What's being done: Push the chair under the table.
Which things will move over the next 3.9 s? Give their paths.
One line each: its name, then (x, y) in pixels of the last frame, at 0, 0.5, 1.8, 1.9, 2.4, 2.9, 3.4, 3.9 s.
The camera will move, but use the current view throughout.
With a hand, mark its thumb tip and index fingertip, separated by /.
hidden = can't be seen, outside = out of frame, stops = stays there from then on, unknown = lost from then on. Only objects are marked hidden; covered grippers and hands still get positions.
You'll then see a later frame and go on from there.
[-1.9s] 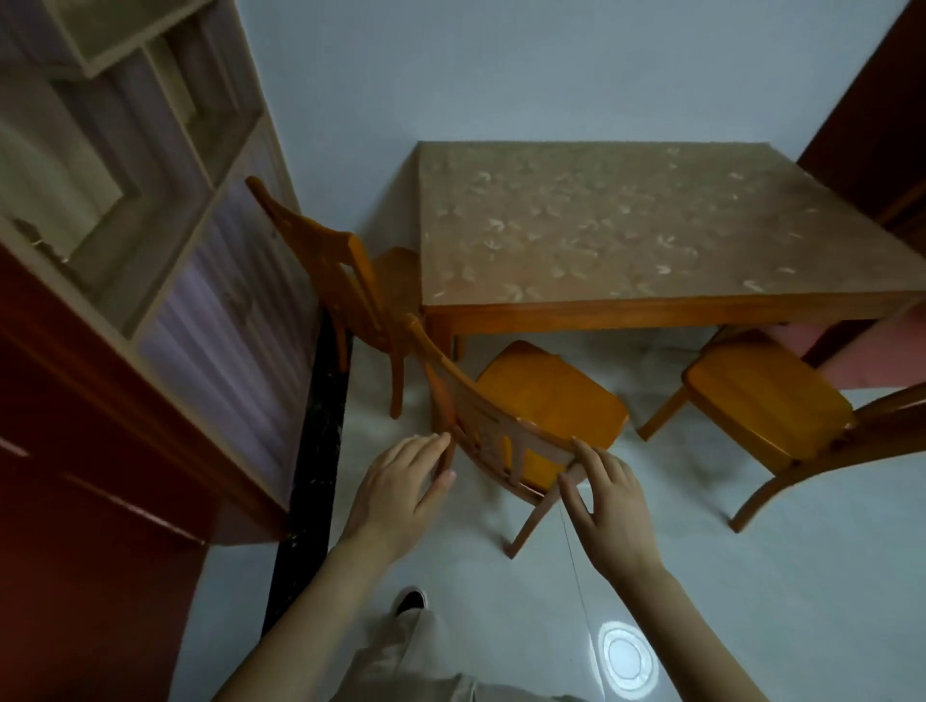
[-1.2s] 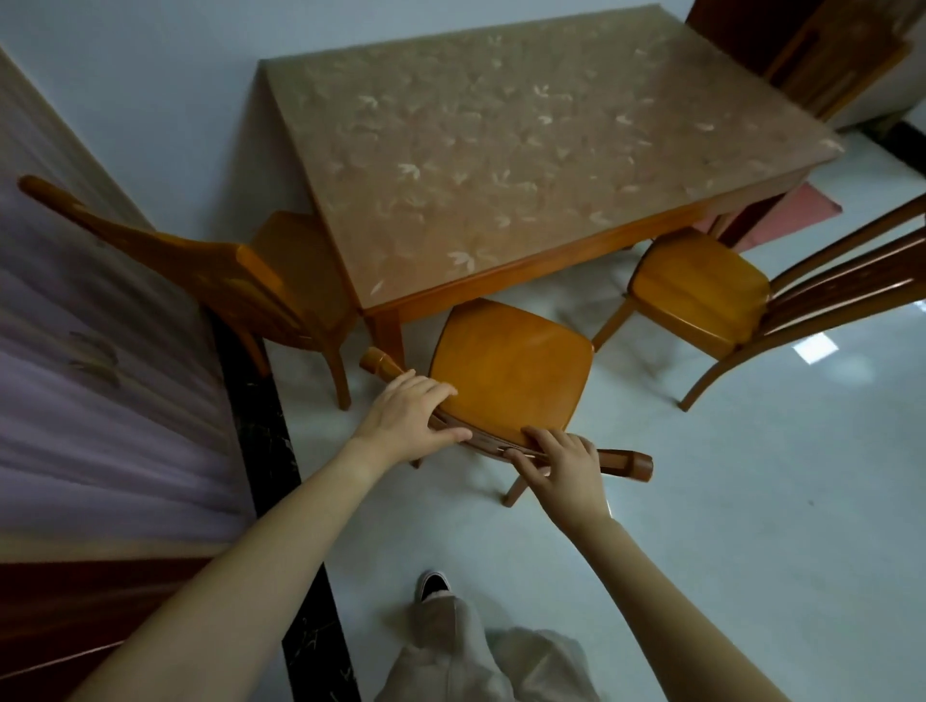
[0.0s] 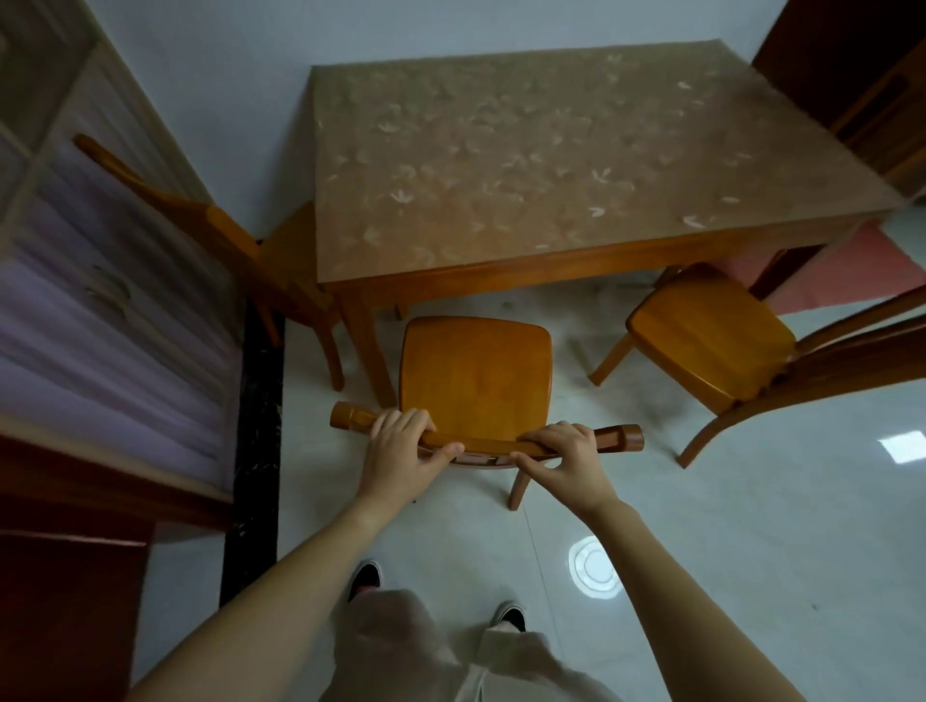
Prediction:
wooden dining chair: (479, 408) (484, 411) (479, 371) (480, 366) (481, 352) (479, 345) (481, 339) (485, 335)
left hand: (460, 440)/(428, 441) (482, 454)/(455, 449) (487, 376)/(458, 376) (491, 369)/(463, 369) (489, 338)/(462, 340) (489, 318)/(464, 320) (490, 304)/(466, 307) (491, 301)/(467, 303)
right hand: (512, 449)/(516, 443) (538, 448)/(538, 439) (537, 368)/(539, 366) (541, 359)/(543, 359) (538, 330)/(539, 332) (537, 310)/(538, 314) (537, 299)/(540, 304) (534, 293)/(540, 297)

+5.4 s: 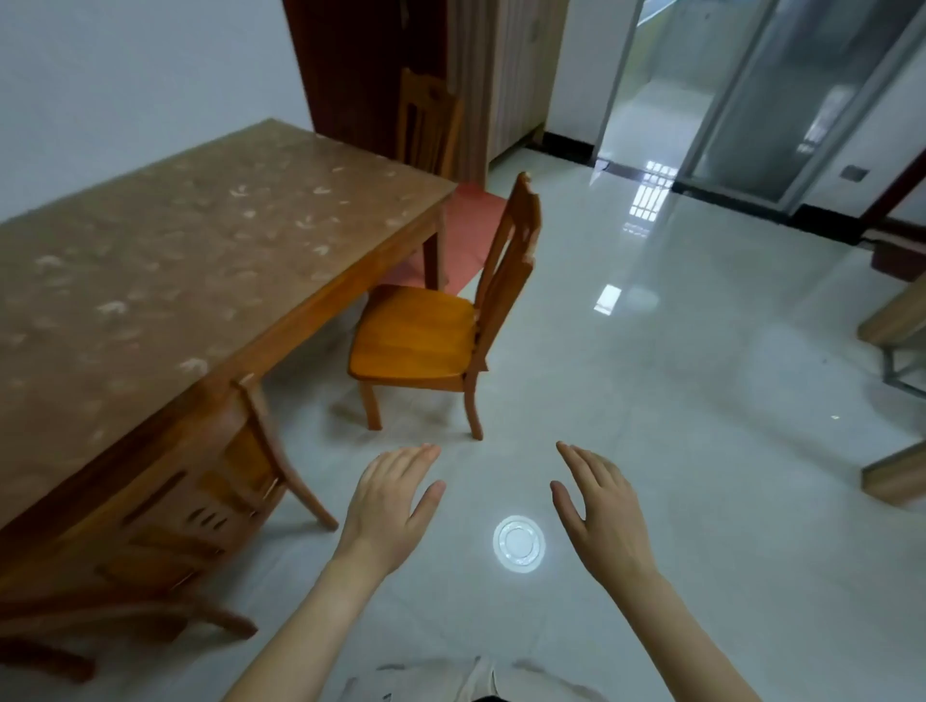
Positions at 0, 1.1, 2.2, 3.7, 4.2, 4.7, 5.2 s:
wooden dining chair: (451, 330) (451, 330) (426, 349) (418, 353) (402, 354) (388, 353) (381, 354)
left hand: (443, 475)/(438, 454) (544, 203)/(528, 208) (546, 206)/(535, 224) (519, 219)/(512, 237) (488, 221)/(478, 240) (450, 232)/(440, 246) (425, 234)/(413, 247)
right hand: (558, 483)/(561, 449) (589, 214)/(585, 209) (540, 198)/(530, 209) (523, 207)/(513, 217) (495, 208)/(484, 222) (464, 211)/(453, 227) (437, 221)/(431, 233)

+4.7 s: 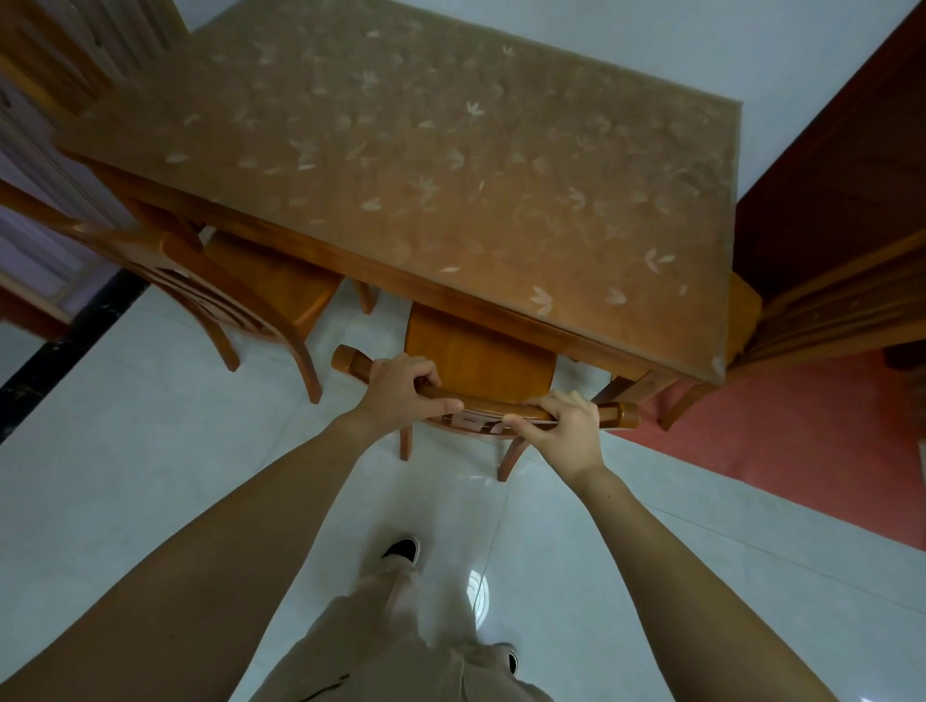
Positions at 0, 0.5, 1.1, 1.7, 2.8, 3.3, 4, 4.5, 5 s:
wooden dining chair: (480, 388) (458, 362) (447, 349) (450, 349) (457, 352) (461, 356) (463, 358) (487, 380) (487, 380)
left hand: (463, 399)/(437, 393) (438, 360)/(414, 351) (421, 339)/(399, 329) (424, 335)/(403, 328) (433, 339)/(410, 331) (434, 340)/(412, 333) (427, 341)/(418, 332) (465, 378)/(474, 341) (692, 621)/(694, 565)
right hand: (510, 410)/(516, 403) (481, 371)/(493, 372) (459, 354)/(477, 357) (463, 351)/(481, 357) (475, 354)/(490, 355) (474, 354)/(490, 356) (484, 363)/(496, 356) (542, 421)/(552, 380) (794, 698)/(800, 639)

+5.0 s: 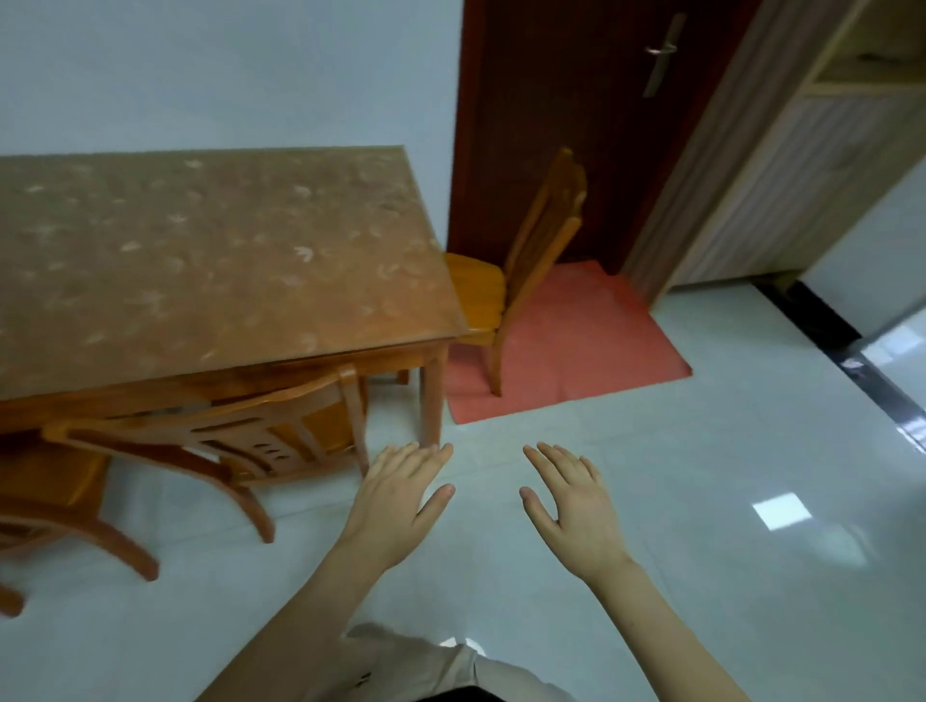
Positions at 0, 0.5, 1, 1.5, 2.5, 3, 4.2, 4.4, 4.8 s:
wooden dining chair: (499, 290) (499, 290) (499, 290) (499, 290) (499, 290) (503, 251) (483, 243) (477, 241) (462, 237)
left hand: (448, 482)/(449, 449) (604, 429)/(600, 407) (641, 281)/(640, 274) (654, 220)/(648, 219) (580, 161)/(562, 164) (584, 174)/(572, 190) (559, 153)/(553, 173) (550, 149)/(546, 168) (530, 140)/(526, 162)
right hand: (528, 485)/(527, 450) (676, 459)/(673, 435) (688, 298)/(688, 291) (690, 228)/(686, 226) (581, 156)/(563, 154) (586, 165)/(566, 177) (552, 152)/(539, 159) (544, 148)/(530, 157) (525, 138)/(509, 154)

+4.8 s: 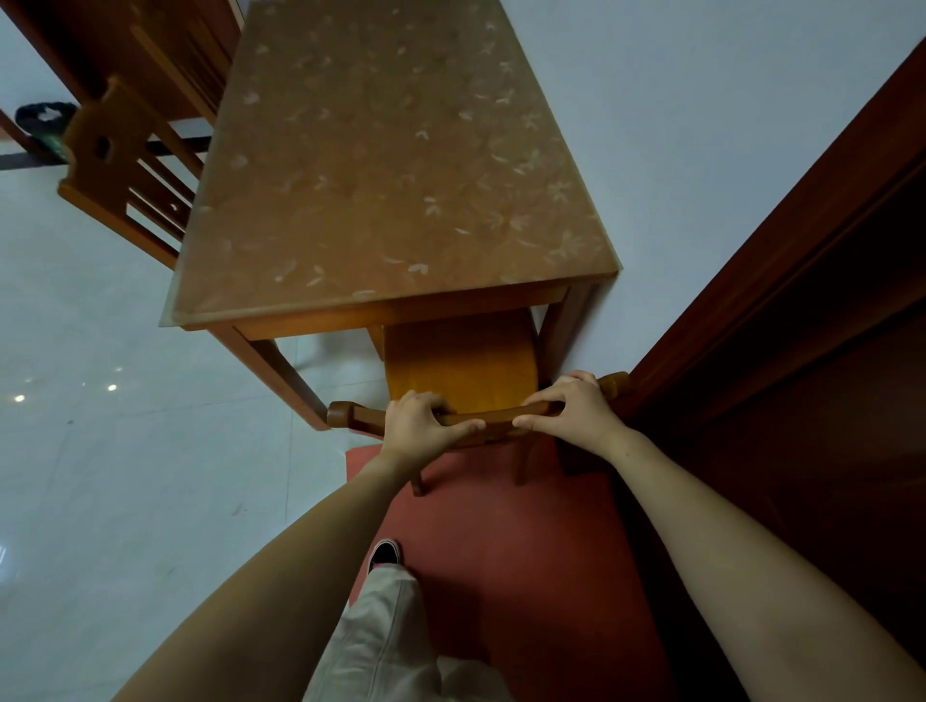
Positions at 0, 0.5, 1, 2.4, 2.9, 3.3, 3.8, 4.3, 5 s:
wooden dining chair: (466, 391) (470, 380) (480, 370) (478, 368) (465, 346) (465, 346) (465, 346) (465, 346) hidden
left hand: (484, 417)/(456, 423) (499, 370)/(468, 382) (509, 336)/(479, 351) (494, 338)/(476, 340) (508, 336)/(477, 291) (479, 517)/(435, 473) outside outside outside
right hand: (517, 416)/(520, 406) (528, 366)/(530, 362) (536, 336)/(538, 336) (538, 331)/(537, 326) (557, 322)/(541, 286) (509, 481)/(476, 435) (185, 669)/(168, 620) outside outside

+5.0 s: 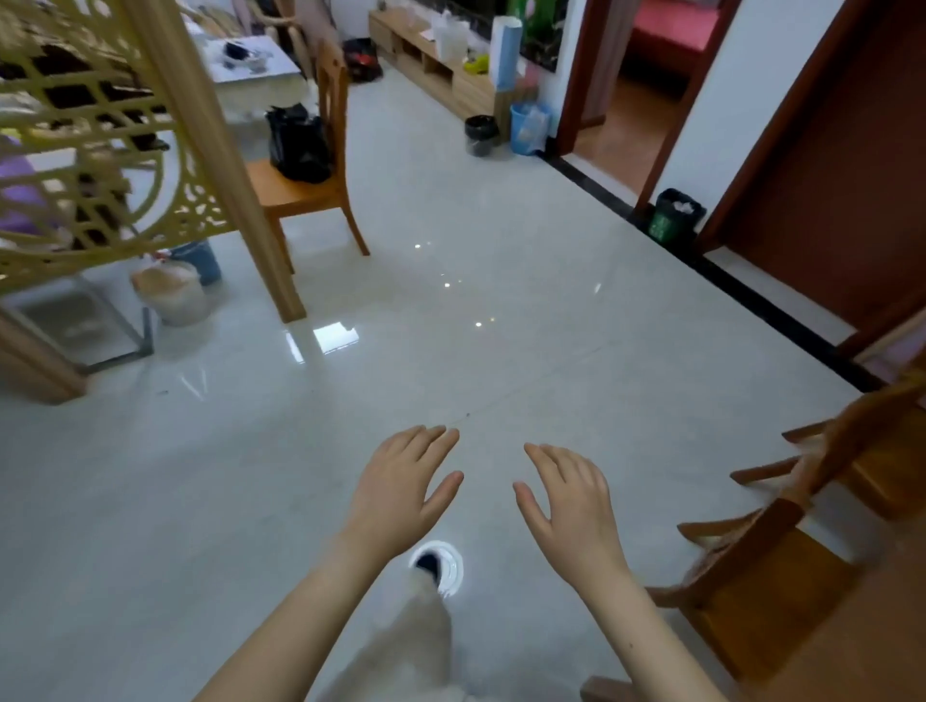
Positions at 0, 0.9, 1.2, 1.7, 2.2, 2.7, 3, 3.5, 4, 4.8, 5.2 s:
left hand: (457, 470)/(452, 440) (674, 215)/(676, 216) (760, 155)/(760, 156) (845, 156)/(848, 162) outside outside outside outside outside outside outside
right hand: (523, 481)/(530, 451) (710, 242)/(718, 246) (797, 184)/(803, 192) (876, 172)/(884, 183) outside outside outside outside outside outside outside

